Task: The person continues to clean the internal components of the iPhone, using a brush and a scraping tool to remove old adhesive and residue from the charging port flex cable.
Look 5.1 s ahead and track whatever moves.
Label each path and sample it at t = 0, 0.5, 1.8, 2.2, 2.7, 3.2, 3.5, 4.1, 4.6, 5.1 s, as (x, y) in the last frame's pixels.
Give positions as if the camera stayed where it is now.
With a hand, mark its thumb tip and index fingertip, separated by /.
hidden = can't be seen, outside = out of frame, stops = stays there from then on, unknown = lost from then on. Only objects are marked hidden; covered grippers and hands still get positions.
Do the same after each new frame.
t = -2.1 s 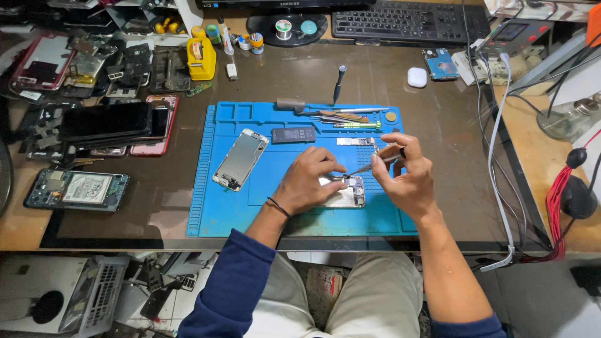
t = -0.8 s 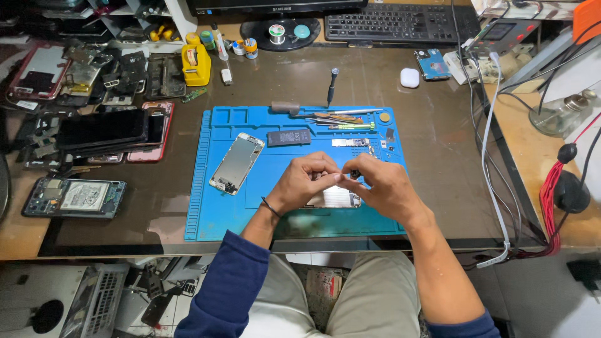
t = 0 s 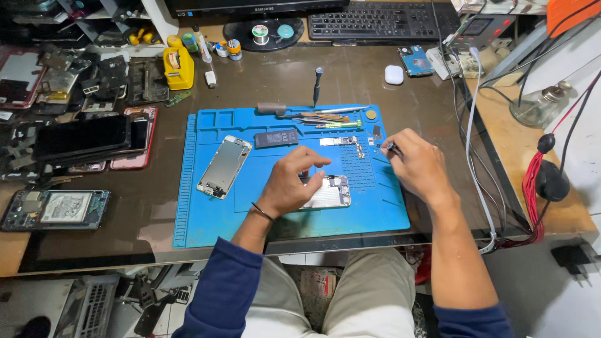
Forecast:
black precision screwdriver: (395, 150) (399, 155) (365, 157) (365, 160) (356, 158) stops
left hand: (322, 173)/(332, 161) (325, 182)/(330, 175) (337, 213)/(334, 173) (333, 211)/(330, 172) (324, 212)/(319, 188) stops
right hand: (390, 153)/(388, 150) (393, 160)/(391, 155) (367, 147)/(374, 139) (366, 151)/(375, 143) (350, 154)/(355, 147) (349, 152)/(349, 146) (346, 158)/(347, 146) (355, 161)/(356, 147) (349, 157)/(355, 146) (351, 156)/(350, 148)

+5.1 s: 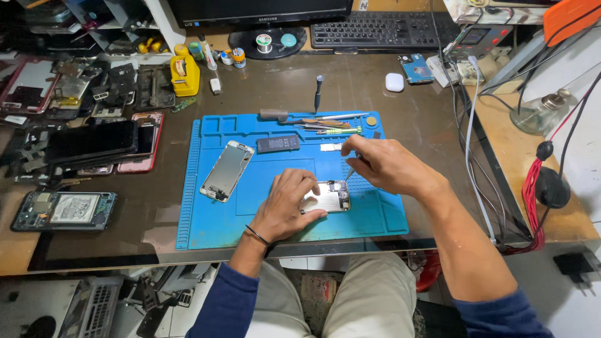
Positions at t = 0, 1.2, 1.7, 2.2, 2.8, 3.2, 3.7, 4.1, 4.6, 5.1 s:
black precision screwdriver: (355, 164) (356, 164) (355, 166) (361, 169) (363, 174) (356, 180) (377, 171) (323, 200) (321, 197) (395, 153)
left hand: (324, 215)/(316, 196) (320, 213)/(315, 195) (322, 212)/(317, 194) (322, 213)/(319, 194) (322, 197)/(317, 190) (328, 197)/(321, 190) (310, 184)/(305, 192) (311, 192)/(316, 191) stops
right hand: (351, 162)/(350, 154) (350, 162)/(343, 148) (354, 158)/(348, 152) (355, 164)/(353, 153) (370, 166)/(362, 156) (360, 170)/(354, 160) (377, 164)/(376, 166) (316, 205)/(314, 193) (321, 197)/(325, 196) (391, 155)/(391, 150)

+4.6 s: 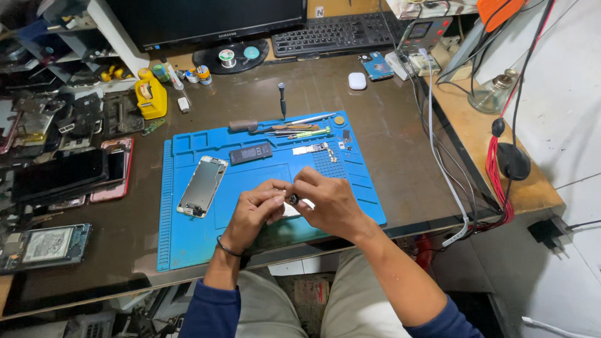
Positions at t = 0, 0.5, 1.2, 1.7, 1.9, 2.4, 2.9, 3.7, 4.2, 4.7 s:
black precision screwdriver: (293, 199) (362, 148) (367, 151) (347, 162) (339, 173) (327, 175) (325, 176) (305, 174) (308, 173) (310, 178)
left hand: (282, 195)/(294, 202) (282, 194)/(289, 191) (285, 199)/(288, 199) (301, 208)/(297, 193) (303, 211)/(296, 191) (302, 212)/(295, 194) stops
right hand: (293, 199)/(296, 198) (359, 151)/(358, 146) (364, 155)/(359, 149) (342, 162)/(345, 157) (335, 171)/(344, 167) (325, 173)/(334, 167) (321, 175)/(329, 169) (308, 177)/(307, 170) (302, 167)/(298, 165) (303, 172)/(298, 162)

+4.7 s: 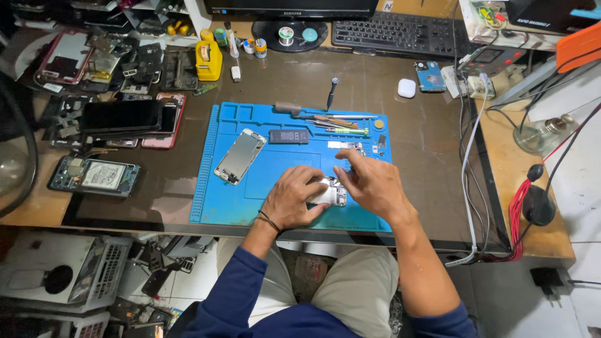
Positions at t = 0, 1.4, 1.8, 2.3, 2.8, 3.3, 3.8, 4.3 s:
black precision screwdriver: (344, 177) (347, 176) (348, 178) (350, 180) (357, 181) (356, 182) (356, 182) (352, 180)
left hand: (327, 206)/(324, 190) (325, 200)/(324, 189) (325, 201)/(324, 189) (322, 196)/(323, 185) (323, 191)/(320, 186) (322, 192)/(317, 190) (323, 193)/(319, 190) (328, 195)/(325, 189)
right hand: (338, 170)/(336, 160) (343, 175)/(341, 160) (342, 177)/(342, 166) (348, 171)/(347, 167) (362, 174)/(362, 169) (362, 174)/(361, 169) (360, 174)/(358, 168) (353, 171)/(351, 166)

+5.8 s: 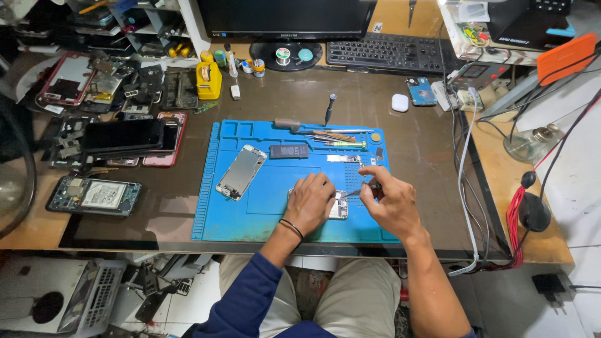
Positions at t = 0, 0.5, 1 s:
black precision screwdriver: (362, 191) (368, 191) (374, 191)
right hand: (366, 184)/(361, 174) (372, 186)/(367, 175) (379, 186)/(376, 173)

